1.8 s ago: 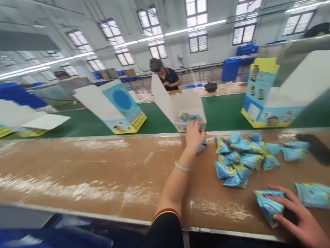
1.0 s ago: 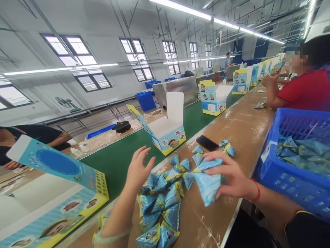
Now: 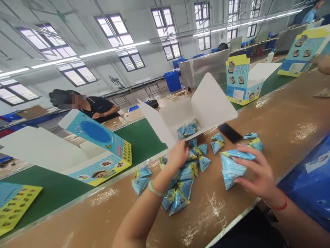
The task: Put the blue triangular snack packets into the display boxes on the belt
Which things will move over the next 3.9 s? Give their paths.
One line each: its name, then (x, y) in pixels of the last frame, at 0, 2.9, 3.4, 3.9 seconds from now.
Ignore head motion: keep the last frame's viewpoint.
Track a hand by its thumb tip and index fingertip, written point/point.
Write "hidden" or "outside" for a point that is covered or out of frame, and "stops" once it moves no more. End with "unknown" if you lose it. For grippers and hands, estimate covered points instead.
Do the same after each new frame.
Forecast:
blue and yellow display box: (185, 121) (145, 136) stops
right hand: (234, 176)/(232, 160) (220, 197)/(222, 173) (237, 167)/(234, 159) (238, 166)/(235, 156)

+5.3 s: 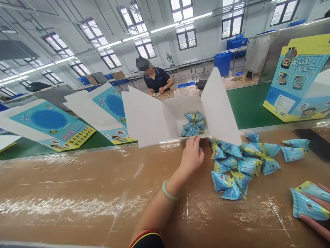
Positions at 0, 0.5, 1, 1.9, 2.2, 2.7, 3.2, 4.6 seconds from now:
blue and yellow display box: (181, 118) (186, 112) (156, 138) stops
blue triangular snack packet: hidden hidden hidden (306, 151) (312, 152) (300, 149) outside outside
left hand: (200, 149)/(200, 137) (193, 141)/(192, 129) unknown

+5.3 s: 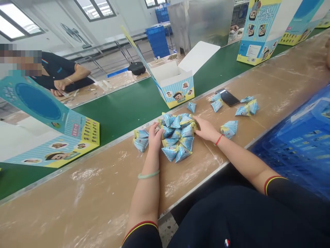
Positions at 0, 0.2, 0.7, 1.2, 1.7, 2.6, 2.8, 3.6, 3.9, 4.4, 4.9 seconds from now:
blue and yellow display box: (174, 84) (174, 84) (174, 84) (174, 84) (174, 84) (152, 84) (148, 85) (160, 89) (142, 99) stops
blue triangular snack packet: hidden (190, 118) (208, 122) (212, 154) (211, 151) (208, 156) (209, 156) (216, 144) (230, 138) stops
blue triangular snack packet: hidden hidden hidden (199, 125) (206, 115) (207, 146) (208, 146) (211, 139) (247, 113) stops
blue triangular snack packet: hidden hidden hidden hidden hidden hidden hidden (196, 144) (196, 144) (202, 141) (228, 155)
left hand: (163, 129)/(159, 123) (163, 128)/(160, 122) (166, 127)/(163, 121) (168, 125)/(164, 119) (170, 124)/(166, 119) (162, 110)/(163, 104) (164, 120)/(166, 115) (156, 105)/(147, 92) (171, 122)/(167, 113) (183, 126)/(181, 121) (196, 117)/(194, 113)
right hand: (196, 131)/(191, 119) (199, 130)/(195, 123) (208, 128)/(211, 114) (211, 159)/(205, 141) (204, 121)/(204, 109) (210, 171)/(202, 151) (209, 163)/(204, 152) (213, 150)/(211, 142) (219, 146)/(217, 130) (205, 142)/(203, 138) (232, 154)/(222, 153)

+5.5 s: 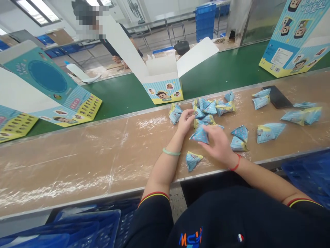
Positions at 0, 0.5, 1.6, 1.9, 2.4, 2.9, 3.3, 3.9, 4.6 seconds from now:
blue triangular snack packet: (238, 144) (238, 144) (238, 144) (238, 144) (238, 144) (238, 144) (238, 144) (238, 144) outside
blue triangular snack packet: (241, 133) (241, 133) (241, 133) (241, 133) (241, 133) hidden hidden hidden (308, 111)
blue triangular snack packet: (200, 135) (226, 136) outside stops
blue triangular snack packet: (173, 141) (173, 141) (327, 107) (257, 130) stops
blue triangular snack packet: hidden hidden (303, 91) outside outside outside outside outside outside
left hand: (194, 115)/(194, 111) (224, 106)/(223, 102) (291, 86)/(284, 84) (311, 81)/(302, 79) outside/(319, 70) outside outside outside outside
right hand: (201, 141)/(197, 128) (233, 144)/(228, 128) (327, 113)/(320, 105) outside/(326, 83) outside outside outside outside outside

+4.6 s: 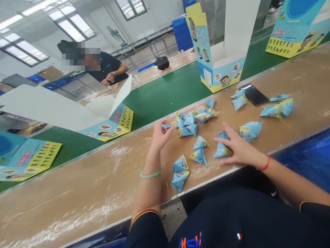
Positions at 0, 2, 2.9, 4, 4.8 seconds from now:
blue and yellow display box: (222, 61) hidden (210, 61) stops
blue triangular snack packet: (222, 149) (246, 45) hidden hidden hidden
blue triangular snack packet: (223, 137) (226, 75) hidden hidden hidden
right hand: (221, 162)/(214, 141) (225, 70)/(233, 39) (245, 131)/(246, 120) (245, 135)/(247, 129) (242, 137)/(245, 128)

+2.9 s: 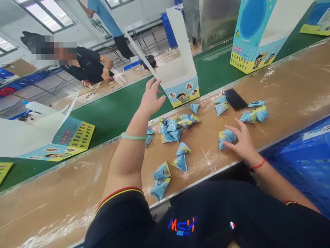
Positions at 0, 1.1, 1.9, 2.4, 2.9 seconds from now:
blue triangular snack packet: (227, 138) (233, 138) (232, 137) (288, 29) hidden
right hand: (223, 139)/(225, 128) (226, 141)/(228, 135) (223, 143)/(227, 134) (305, 21)/(292, 14) (248, 33)/(252, 29)

